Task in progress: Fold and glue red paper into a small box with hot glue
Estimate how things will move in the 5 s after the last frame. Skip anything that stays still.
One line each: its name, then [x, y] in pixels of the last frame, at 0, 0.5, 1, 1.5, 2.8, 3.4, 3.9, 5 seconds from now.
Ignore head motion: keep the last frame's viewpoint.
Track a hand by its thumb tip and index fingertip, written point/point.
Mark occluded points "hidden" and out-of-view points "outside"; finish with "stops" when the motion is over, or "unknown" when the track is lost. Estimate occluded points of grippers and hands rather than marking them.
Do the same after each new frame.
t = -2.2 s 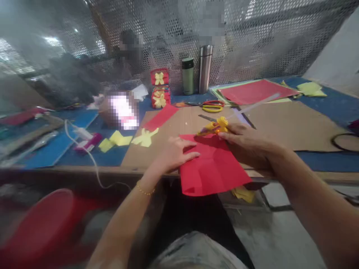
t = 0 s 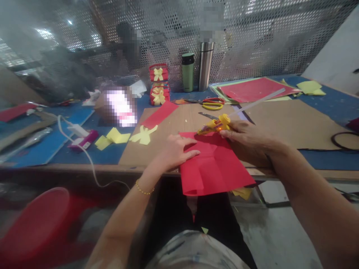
creased red paper sheet: [213, 165] [213, 165] [211, 163] [208, 160] [203, 166] [202, 166] [202, 166] [199, 165]
yellow hot glue gun: [222, 123] [221, 123] [227, 120] [285, 108] [288, 121] stops
left hand: [199, 152]/[197, 144] [199, 152]/[198, 144] [198, 152]/[197, 144] [197, 149]/[196, 143] [201, 157]/[195, 147] [198, 161]/[197, 140] [197, 160]/[193, 152] [197, 152]/[197, 147]
right hand: [218, 132]/[223, 137] [217, 132]/[222, 137] [222, 128]/[226, 133] [276, 119]/[273, 119] [202, 140]/[209, 147] [200, 146]/[196, 142] [202, 152]/[195, 139] [211, 169]/[194, 161]

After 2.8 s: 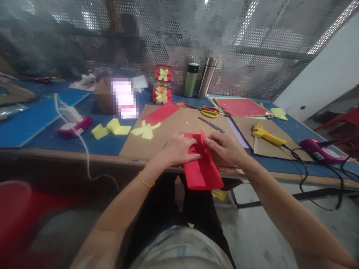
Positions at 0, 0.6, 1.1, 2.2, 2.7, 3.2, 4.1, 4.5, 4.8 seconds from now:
left hand: [200, 156]/[194, 148] [198, 159]/[196, 141] [197, 158]/[192, 151] [198, 151]/[196, 147] [199, 154]/[196, 145] [198, 154]/[196, 146] [194, 155]/[191, 151] stops
right hand: [204, 141]/[209, 148] [200, 146]/[195, 142] [201, 151]/[194, 140] [210, 167]/[196, 158] [213, 168]/[204, 166] [203, 166]/[195, 150] [191, 146]/[193, 141] [194, 145]/[192, 143] [199, 140]/[197, 144]

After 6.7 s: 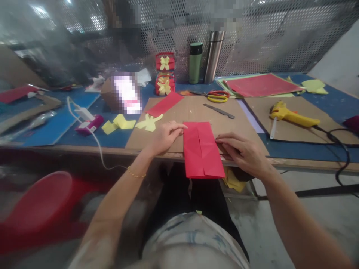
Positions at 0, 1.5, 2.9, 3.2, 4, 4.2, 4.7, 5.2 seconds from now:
creased red paper sheet: [202, 149] [210, 149] [218, 151] [218, 148] [222, 142] [223, 145] [220, 144] [223, 142]
left hand: [181, 130]/[187, 130] [191, 144]/[194, 139] [198, 136]/[196, 132] [195, 137]/[192, 134] [197, 135]/[197, 130] [197, 136]/[199, 131] [197, 136]/[199, 139] [211, 150]/[216, 147]
right hand: [224, 145]/[212, 146] [232, 150]/[226, 154] unknown

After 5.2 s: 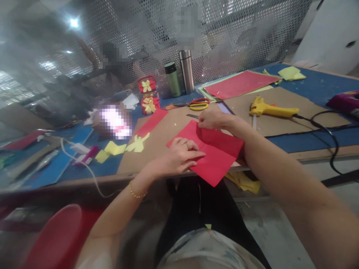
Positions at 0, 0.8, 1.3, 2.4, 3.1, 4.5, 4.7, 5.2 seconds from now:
creased red paper sheet: [209, 150] [202, 147] [200, 147] [195, 154] [199, 157] [204, 161] stops
left hand: [198, 162]/[204, 156] [173, 156]/[179, 158] [170, 158]/[177, 160] [164, 158]/[176, 154] [195, 158]/[187, 143] [201, 164]/[190, 142] stops

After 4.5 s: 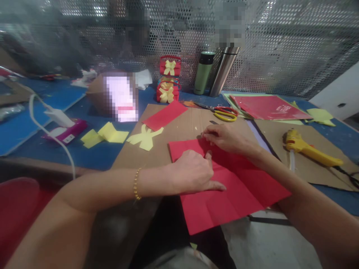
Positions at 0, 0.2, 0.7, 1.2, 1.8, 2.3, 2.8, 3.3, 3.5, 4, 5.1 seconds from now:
creased red paper sheet: [224, 184] [224, 185] [223, 184] [223, 185] [223, 184] [215, 185] [224, 184] [220, 184] [225, 183] [218, 185] [219, 185]
left hand: [225, 190]/[209, 154] [226, 188]/[208, 154] [226, 187]/[208, 155] [226, 187]/[208, 155] [225, 186]/[209, 155] [220, 182]/[208, 155] [225, 186]/[210, 154] stops
right hand: [205, 136]/[204, 141] [206, 141]/[203, 143] [205, 143]/[204, 144] [205, 141]/[204, 144] [205, 141]/[204, 144] [206, 142]/[203, 145] [204, 138]/[208, 144] [205, 144]/[206, 145] [202, 142]/[206, 147] stops

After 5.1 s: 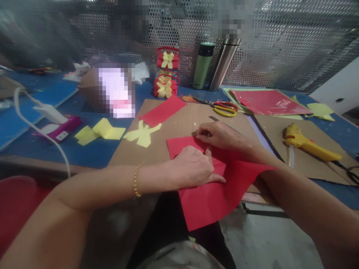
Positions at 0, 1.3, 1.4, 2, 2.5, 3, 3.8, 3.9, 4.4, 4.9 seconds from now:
creased red paper sheet: [218, 181] [217, 182] [218, 181] [219, 181] [223, 181] [222, 181] [215, 178] [211, 176] [207, 174] [214, 175]
left hand: [224, 180]/[208, 151] [223, 180]/[205, 154] [224, 181]/[205, 154] [224, 181]/[204, 155] [224, 182]/[209, 149] [225, 182]/[207, 151] [221, 174]/[205, 153] [219, 172]/[205, 151] [218, 171]/[205, 153] [217, 169]/[206, 151]
right hand: [199, 137]/[202, 141] [200, 140]/[202, 143] [201, 139]/[203, 142] [200, 141]/[202, 144] [200, 132]/[206, 138] [205, 134]/[205, 137] [203, 135]/[200, 137] [202, 137]/[198, 139] [201, 138]/[201, 141] [202, 135]/[195, 139]

